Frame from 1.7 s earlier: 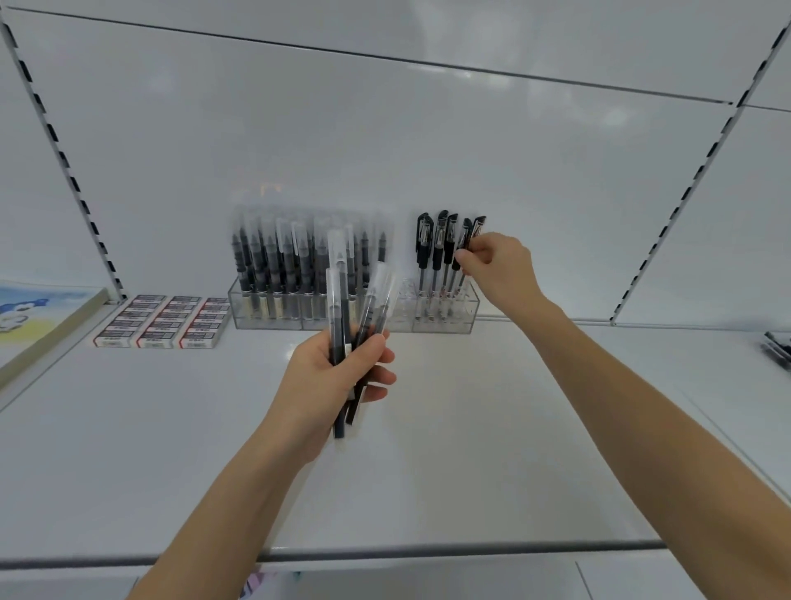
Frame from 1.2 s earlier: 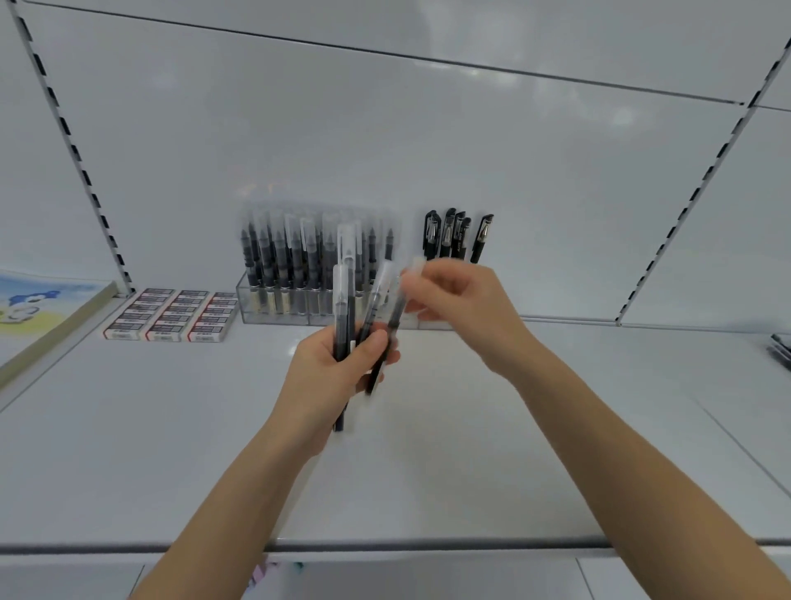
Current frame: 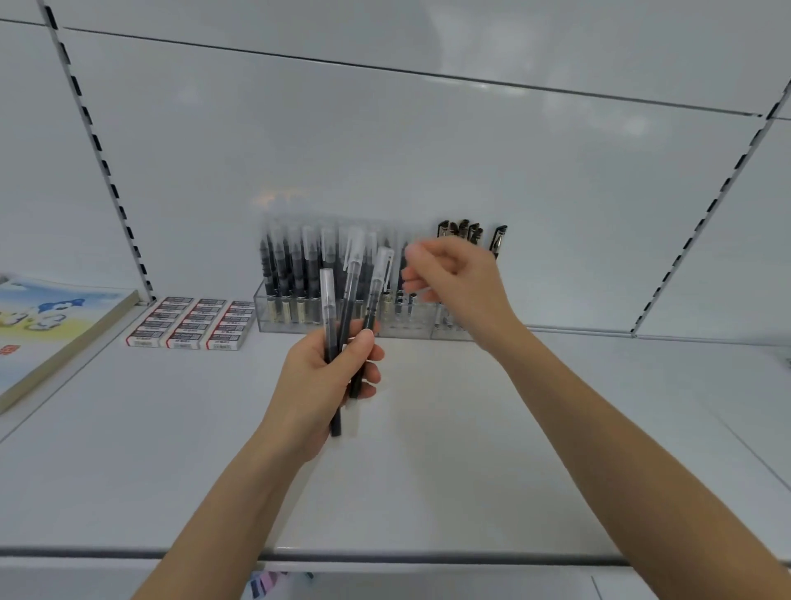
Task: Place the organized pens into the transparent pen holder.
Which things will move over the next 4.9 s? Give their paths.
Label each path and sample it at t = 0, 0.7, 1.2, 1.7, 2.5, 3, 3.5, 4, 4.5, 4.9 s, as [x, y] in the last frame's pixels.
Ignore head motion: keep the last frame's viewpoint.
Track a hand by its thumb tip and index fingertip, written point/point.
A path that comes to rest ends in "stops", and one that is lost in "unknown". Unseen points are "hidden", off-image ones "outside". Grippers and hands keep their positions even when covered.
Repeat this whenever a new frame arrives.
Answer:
bunch of clear-capped pens: [350, 324] [327, 341] [326, 341] [350, 337] hidden hidden hidden hidden hidden hidden
clear-capped pen: [371, 315] [437, 242] [431, 262] hidden hidden hidden hidden hidden hidden hidden
clear-capped pen: hidden [344, 310] [347, 307] [373, 313] [394, 246] [395, 275] hidden hidden hidden hidden
clear-capped pen with label: hidden hidden hidden hidden [291, 356] [312, 347] [381, 340] [413, 252] [409, 261] [417, 284]
left hand: [369, 331]/[378, 325] [341, 332]/[358, 339] [345, 338]/[357, 329] [371, 339]/[383, 329] [294, 349]/[317, 339] [324, 347]/[329, 330] [384, 339]/[393, 333] [361, 398]/[347, 381] [360, 394]/[348, 369] [360, 395]/[348, 377]
right hand: [409, 249]/[406, 254] [455, 191]/[451, 195] [442, 221]/[438, 221] [400, 250]/[399, 243] [407, 195]/[408, 182] [394, 240]/[399, 228] [393, 293]/[394, 292] [432, 203]/[430, 203] [419, 219]/[416, 220] [411, 261]/[416, 257]

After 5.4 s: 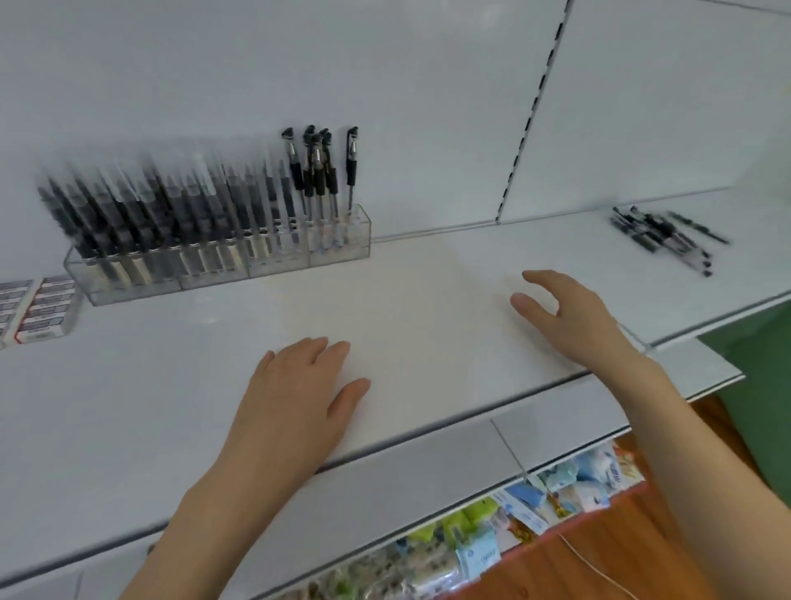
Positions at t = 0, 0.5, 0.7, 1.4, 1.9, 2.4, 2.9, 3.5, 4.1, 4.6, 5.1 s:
clear-capped pen: [700, 228] [700, 228] [700, 228] [700, 228] [700, 228] [694, 228] [719, 213] [753, 230] [701, 544] [297, 550] [192, 284]
bunch of mixed black pens: [649, 233] [649, 233] [649, 233] [649, 233] [652, 239] [655, 235] [663, 210] [749, 274] outside outside [28, 562]
clear-capped pen with label: hidden hidden hidden hidden hidden hidden hidden hidden hidden outside [105, 489]
left hand: [362, 386]/[339, 372] [647, 369]/[594, 362] [705, 352]/[646, 346] [720, 252]/[688, 233] [688, 231]/[658, 236] [674, 235]/[683, 229] [682, 212]/[700, 213] [785, 257]/[788, 261] outside outside [123, 495]/[122, 481]
right hand: [513, 293]/[520, 268] [732, 304]/[723, 281] [756, 286]/[745, 265] [745, 230]/[733, 225] [706, 224]/[719, 230] [712, 228]/[705, 235] [733, 214]/[732, 224] [775, 238]/[777, 230] [731, 498]/[746, 503] [288, 532]/[268, 494] [193, 236]/[195, 226]

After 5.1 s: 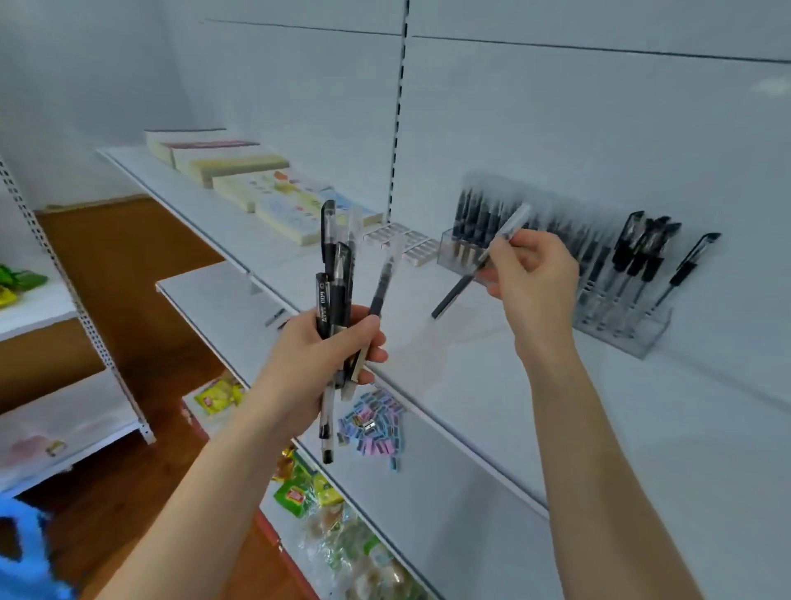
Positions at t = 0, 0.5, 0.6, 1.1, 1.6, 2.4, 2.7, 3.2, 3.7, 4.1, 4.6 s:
clear-capped pen: [480, 264] [592, 288] [610, 278] [605, 228] [592, 252] hidden hidden hidden hidden hidden hidden
bunch of mixed black pens: [339, 315] [403, 255] [416, 257] [434, 245] [442, 245] [457, 257] [455, 260] [441, 257] [449, 257] [442, 258] [421, 256]
clear-capped pen with label: [374, 309] [438, 254] [451, 256] [469, 243] [479, 246] [498, 260] [586, 239] [603, 246] hidden hidden hidden
clear-capped pen: hidden hidden hidden hidden hidden hidden hidden hidden [477, 249] [533, 232] [561, 228]
left hand: [376, 316]/[380, 315] [434, 261]/[439, 266] [446, 263]/[452, 267] [466, 249]/[468, 250] [474, 252]/[474, 251] [489, 267]/[491, 266] [491, 261]/[494, 272] [469, 265]/[473, 258] [478, 265]/[489, 269] [472, 258]/[483, 265] [452, 264]/[466, 260]
right hand: [499, 235]/[505, 231] [618, 263]/[627, 263] [646, 253]/[650, 248] [623, 207]/[624, 200] [599, 224]/[603, 227] [541, 230]/[536, 238] [621, 210]/[627, 210] [618, 218]/[623, 222] [551, 223]/[540, 233] [572, 198]/[565, 199] [578, 190]/[577, 195]

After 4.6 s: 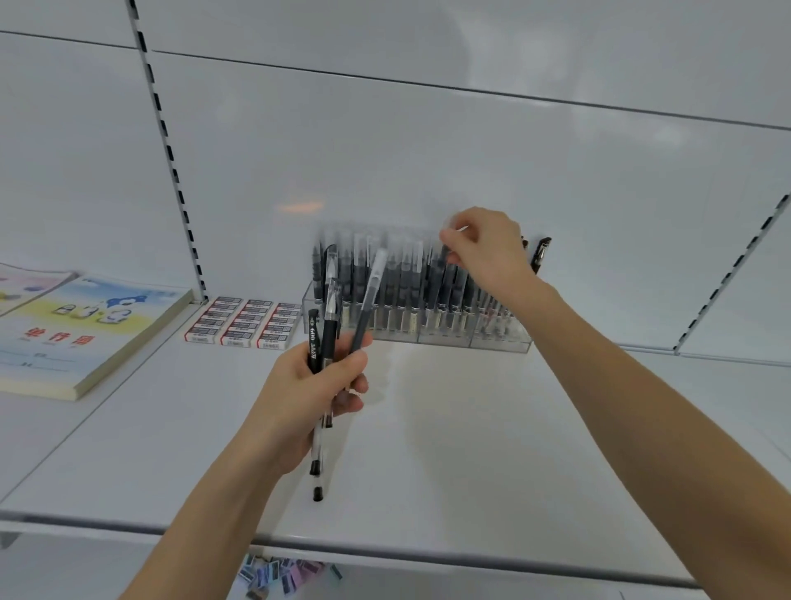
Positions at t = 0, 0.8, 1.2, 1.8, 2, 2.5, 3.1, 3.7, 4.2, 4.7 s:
bunch of mixed black pens: [325, 359] [362, 357] [345, 365] [365, 375] [378, 370] [437, 387] [469, 375] [495, 357] hidden hidden
clear-capped pen with label: [366, 315] [435, 305] [465, 264] [449, 288] [460, 292] hidden hidden hidden hidden hidden
black-capped gel pen: hidden hidden hidden [386, 335] [405, 332] [532, 312] [564, 263] [557, 283] stops
black-capped gel pen: hidden hidden hidden hidden hidden hidden [487, 347] [523, 324] [549, 267] [517, 261]
left hand: [366, 354]/[379, 340] [402, 344]/[414, 348] [383, 339]/[388, 351] [394, 354]/[405, 352] [405, 353]/[424, 352] [471, 355]/[488, 352] [491, 354]/[490, 340] [517, 337]/[523, 331] [482, 323]/[492, 330] [448, 325]/[473, 330]
right hand: [446, 226]/[443, 230] [450, 265]/[452, 267] [482, 232]/[483, 227] [449, 269]/[452, 270] [465, 262]/[462, 267] [546, 283]/[545, 285] [559, 243]/[560, 242] [555, 269]/[556, 278] [561, 238]/[570, 236] [524, 231]/[524, 230]

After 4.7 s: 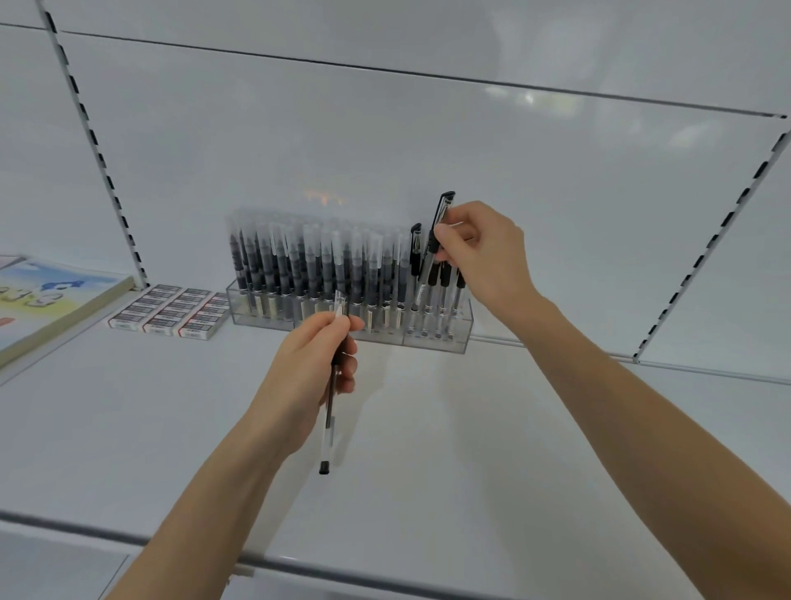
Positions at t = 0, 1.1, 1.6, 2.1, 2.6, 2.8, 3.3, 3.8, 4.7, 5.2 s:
black-capped gel pen: [430, 254] [420, 282] [426, 281] hidden hidden hidden hidden hidden hidden hidden
black-capped gel pen: [332, 381] [376, 372] [419, 367] [458, 254] [434, 285] [439, 280] [439, 280] hidden hidden hidden
left hand: [343, 319]/[367, 325] [362, 319]/[362, 308] [396, 324]/[394, 285] [393, 401]/[380, 376] [396, 402]/[382, 376] [387, 404]/[381, 379] [600, 512]/[554, 448] outside outside outside
right hand: [440, 221]/[438, 220] [424, 268]/[423, 264] [409, 357]/[412, 361] [455, 250]/[457, 251] [434, 282]/[438, 283] [438, 291]/[440, 288] [692, 420]/[695, 400] outside outside outside

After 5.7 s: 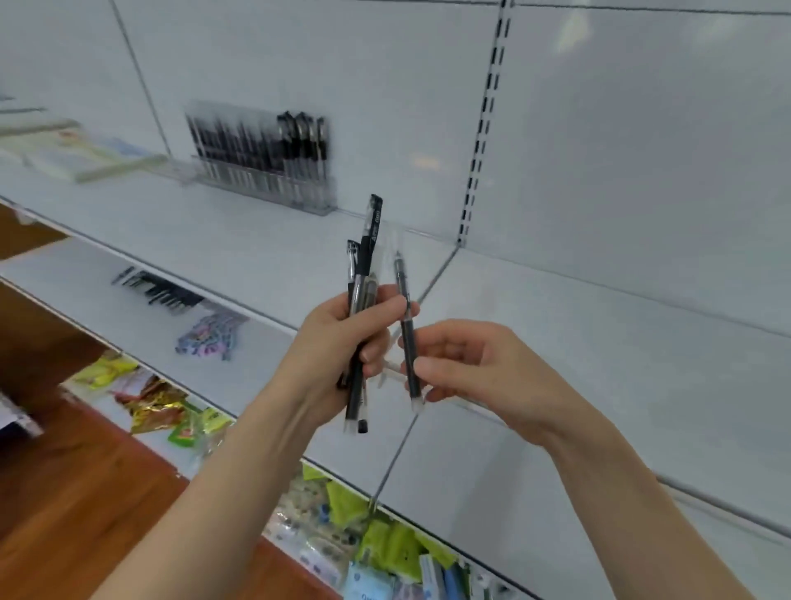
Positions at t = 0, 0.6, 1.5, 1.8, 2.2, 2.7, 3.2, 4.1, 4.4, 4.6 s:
small bunch of black pens: [361, 319] outside [97, 175] [125, 160] [145, 161] [157, 160] [178, 165] [190, 161] [197, 162] [203, 160]
clear-capped pen with label: [408, 328] [32, 307] [259, 134] [262, 138] [276, 155] hidden hidden hidden hidden hidden
clear-capped pen: hidden hidden hidden [102, 142] [123, 147] [133, 145] [202, 123] [244, 130] [231, 131] hidden
left hand: [408, 307]/[401, 299] [38, 307]/[22, 308] [111, 157]/[112, 158] [138, 144]/[139, 148] [155, 151]/[161, 147] [168, 148]/[174, 144] [192, 152]/[194, 155] [199, 149]/[201, 150] [205, 151]/[210, 146] [210, 151]/[214, 146]
right hand: [411, 365]/[398, 349] [18, 270]/[11, 269] [255, 92]/[253, 94] [261, 96]/[259, 99] [270, 127]/[272, 143] [189, 123]/[194, 130] [254, 112]/[263, 97] [275, 121]/[280, 123] [271, 116]/[277, 104] [242, 117]/[239, 115]

